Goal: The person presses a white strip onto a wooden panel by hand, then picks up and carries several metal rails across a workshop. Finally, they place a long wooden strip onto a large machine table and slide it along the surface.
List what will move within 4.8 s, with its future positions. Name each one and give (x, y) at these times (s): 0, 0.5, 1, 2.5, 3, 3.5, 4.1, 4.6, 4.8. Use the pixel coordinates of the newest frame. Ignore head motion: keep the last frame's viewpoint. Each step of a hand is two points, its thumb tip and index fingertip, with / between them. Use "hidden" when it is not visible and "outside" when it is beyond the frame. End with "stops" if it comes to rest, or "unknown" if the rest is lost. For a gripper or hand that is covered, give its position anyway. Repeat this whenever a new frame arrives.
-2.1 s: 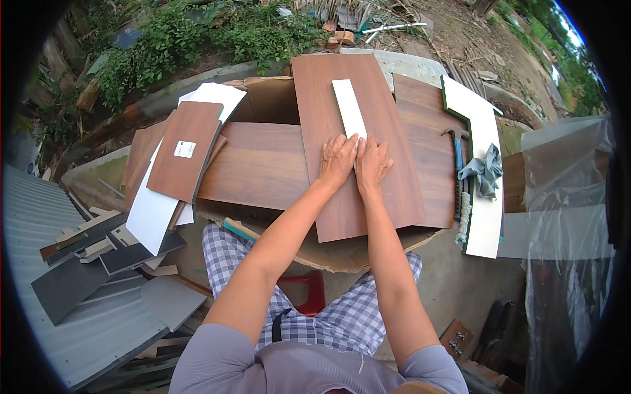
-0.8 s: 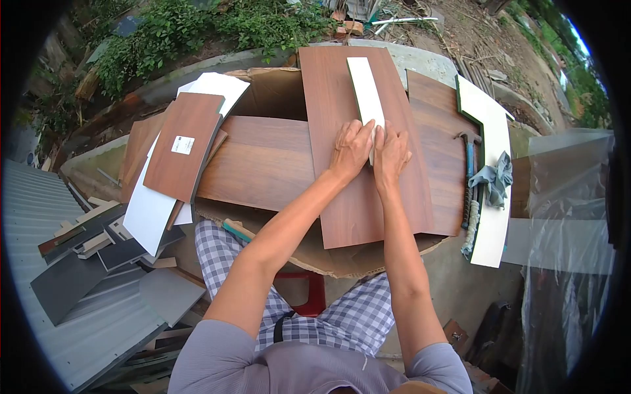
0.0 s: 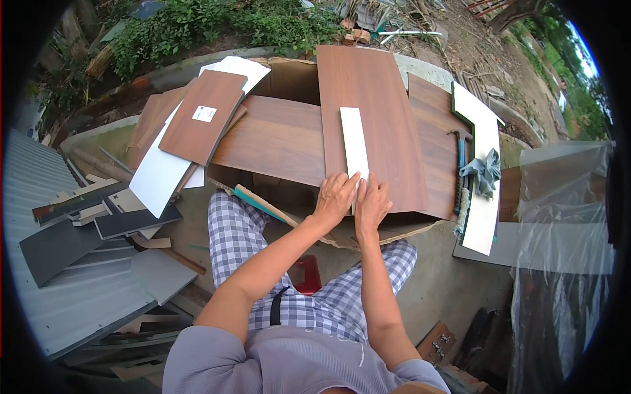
white strip: (355, 150) (349, 94) (347, 66) (336, 120) (333, 83) (339, 64) (376, 123) (301, 128) (288, 129)
left hand: (352, 190)/(358, 173) (348, 122)/(352, 109) (346, 87)/(349, 77) (335, 155)/(336, 140) (333, 105)/(333, 96) (346, 81)/(342, 79) (378, 158)/(383, 145) (301, 165)/(298, 151) (297, 166)/(284, 147)
right hand: (363, 183)/(371, 175) (357, 116)/(364, 111) (354, 82)/(359, 81) (344, 149)/(352, 142) (340, 102)/(346, 98) (349, 80)/(354, 78) (389, 153)/(396, 148) (308, 169)/(315, 158) (303, 173)/(310, 159)

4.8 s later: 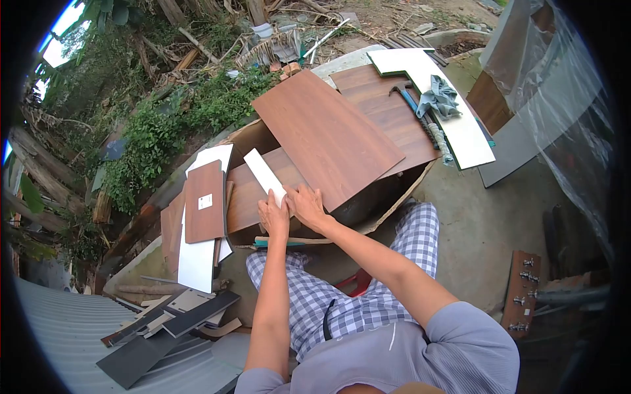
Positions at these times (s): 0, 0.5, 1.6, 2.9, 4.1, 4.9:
white strip: (266, 177) (257, 175) (255, 183) (255, 183) (255, 183) hidden
brown wooden panel: (327, 136) (321, 135) (313, 157) (309, 138) (375, 115) hidden
left hand: (285, 198)/(269, 191) (278, 186)/(257, 184) (314, 210)/(292, 196) (318, 159)/(308, 146) (448, 106)/(440, 102) (568, 245)/(565, 236)
right hand: (290, 200)/(288, 187) (374, 160)/(383, 141) (357, 206)/(366, 187) (335, 153)/(335, 138) (451, 108)/(453, 109) (570, 248)/(568, 248)

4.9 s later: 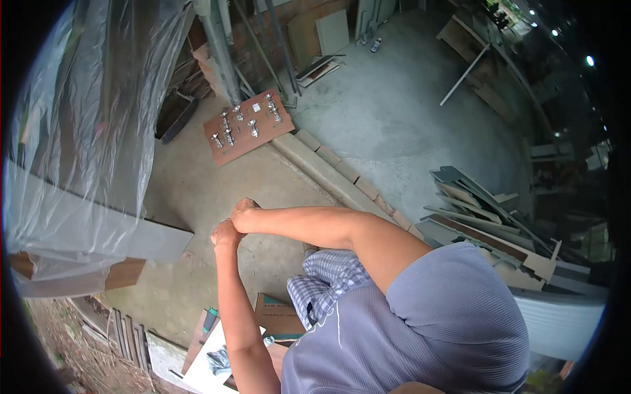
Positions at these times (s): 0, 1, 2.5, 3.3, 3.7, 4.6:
left hand: (249, 230)/(237, 228) (254, 191)/(246, 193) (301, 123)/(292, 130) (244, 63)/(236, 72) (263, 49)/(250, 49) (276, 35)/(266, 40)
right hand: (251, 227)/(248, 222) (259, 190)/(257, 186) (323, 128)/(322, 130) (257, 65)/(262, 68) (266, 53)/(273, 52) (282, 47)/(291, 46)

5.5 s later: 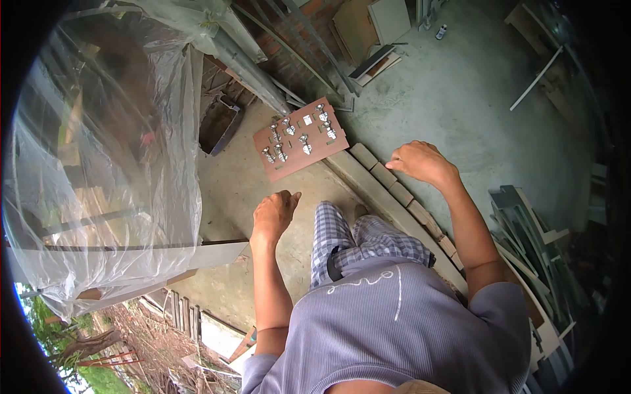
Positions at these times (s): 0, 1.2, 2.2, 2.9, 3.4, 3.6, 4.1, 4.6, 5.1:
long grey metal rail: (317, 41) (317, 41) outside outside (221, 31) (226, 34) outside outside outside
left hand: (297, 194)/(287, 208) (300, 158)/(302, 172) (310, 212)/(319, 222) (288, 170)/(291, 180) outside/(94, 29) (107, 13)/(99, 39) outside (321, 26)/(313, 27) (317, 38)/(312, 46)
right hand: (389, 164)/(400, 164) (340, 74)/(350, 74) outside outside (250, 43)/(252, 30) (259, 75)/(257, 59) outside outside outside

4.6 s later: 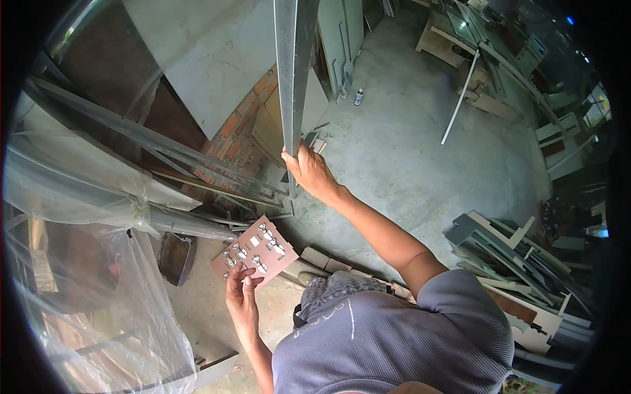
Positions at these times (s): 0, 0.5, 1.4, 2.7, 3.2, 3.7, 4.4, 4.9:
long grey metal rail: (293, 123) (308, 108) (353, 73) (212, 117) (262, 82) (343, 64) (390, 23) (384, 9)
bundle of long metal rails and wooden strip: (197, 183) (197, 183) (193, 188) (202, 163) (238, 122) (311, 95) (366, 36) (369, 20)
left hand: (249, 276)/(242, 263) (247, 264)/(245, 259) (224, 173)/(207, 194) (218, 154)/(219, 148) (257, 125)/(258, 121) (341, 94)/(332, 95) unknown
right hand: (286, 155)/(290, 147) (292, 132)/(297, 126) (364, 54)/(350, 56) (227, 133)/(217, 114) (273, 105)/(268, 92) (345, 80)/(339, 77) (394, 28)/(389, 27) (389, 13)/(387, 10)

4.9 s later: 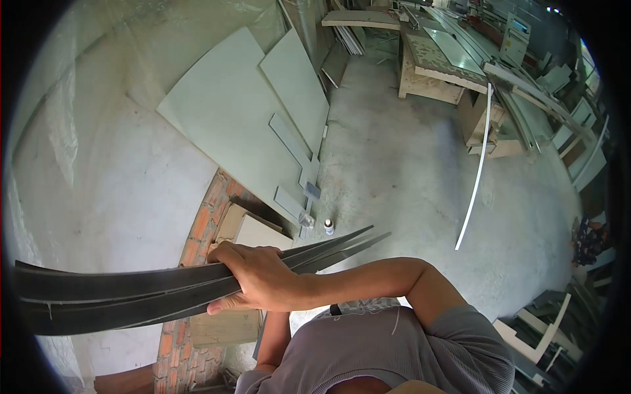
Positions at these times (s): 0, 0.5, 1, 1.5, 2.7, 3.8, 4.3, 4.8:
long grey metal rail: (197, 276) (324, 101) (340, 33) (310, 23) (283, 37) (327, 23) (348, 21) (357, 20)
bundle of long metal rails and wooden strip: (197, 300) (326, 113) (335, 63) (306, 38) (283, 57) (279, 80) (287, 81) (318, 55)
right hand: (210, 312)/(215, 260) (336, 118)/(331, 97) (352, 50)/(350, 48) (315, 31)/(318, 33) (289, 41)/(286, 39) (322, 27)/(322, 28) (341, 22)/(341, 25) (352, 20)/(350, 22)

